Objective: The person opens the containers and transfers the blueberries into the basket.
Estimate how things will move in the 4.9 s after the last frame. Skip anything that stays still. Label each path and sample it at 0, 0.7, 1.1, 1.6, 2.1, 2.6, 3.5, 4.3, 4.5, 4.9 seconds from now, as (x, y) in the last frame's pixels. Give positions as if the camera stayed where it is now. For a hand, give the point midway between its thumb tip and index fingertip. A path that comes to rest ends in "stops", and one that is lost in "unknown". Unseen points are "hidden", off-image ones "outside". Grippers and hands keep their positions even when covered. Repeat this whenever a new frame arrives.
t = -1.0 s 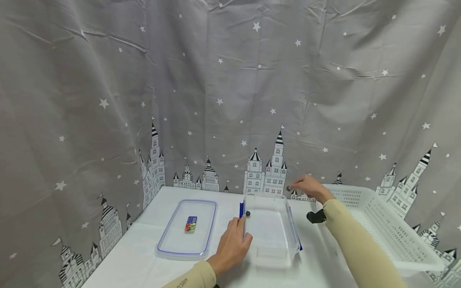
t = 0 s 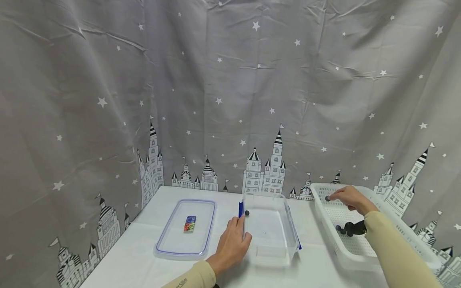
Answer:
dark blueberry: (328, 198) (341, 219) (344, 229) (366, 248) stops
right hand: (320, 198) (335, 220) (339, 227) (339, 225) (322, 207) (298, 196) (264, 195) (248, 203) (246, 205) (243, 206)

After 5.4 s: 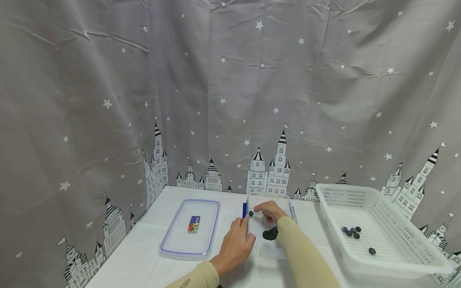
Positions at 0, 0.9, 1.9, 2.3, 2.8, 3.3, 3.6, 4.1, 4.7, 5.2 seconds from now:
dark blueberry: (251, 214) (250, 214) (252, 211) (255, 207) (265, 200) (285, 198) (297, 200) (322, 203) (346, 213) (353, 229)
right hand: (246, 210) (244, 213) (245, 211) (248, 206) (257, 199) (277, 198) (290, 199) (315, 202) (337, 213) (345, 229)

